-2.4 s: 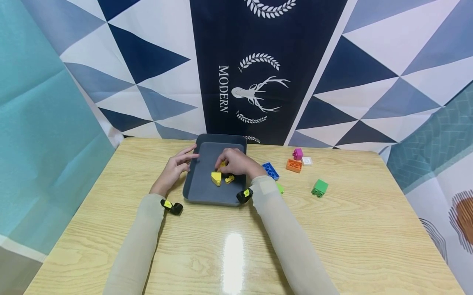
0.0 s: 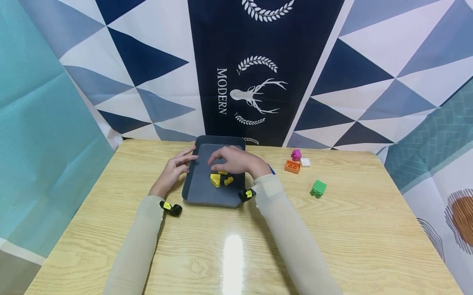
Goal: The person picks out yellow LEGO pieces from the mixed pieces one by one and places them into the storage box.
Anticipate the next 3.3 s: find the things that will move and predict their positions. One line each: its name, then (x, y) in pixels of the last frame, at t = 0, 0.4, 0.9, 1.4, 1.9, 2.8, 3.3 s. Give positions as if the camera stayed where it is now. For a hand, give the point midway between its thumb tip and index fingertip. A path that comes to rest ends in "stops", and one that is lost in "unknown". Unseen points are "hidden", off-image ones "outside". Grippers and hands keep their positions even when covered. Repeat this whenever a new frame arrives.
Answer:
right hand: (218, 167) (217, 163) (222, 163) (235, 163) (251, 163) (272, 163) (280, 165)

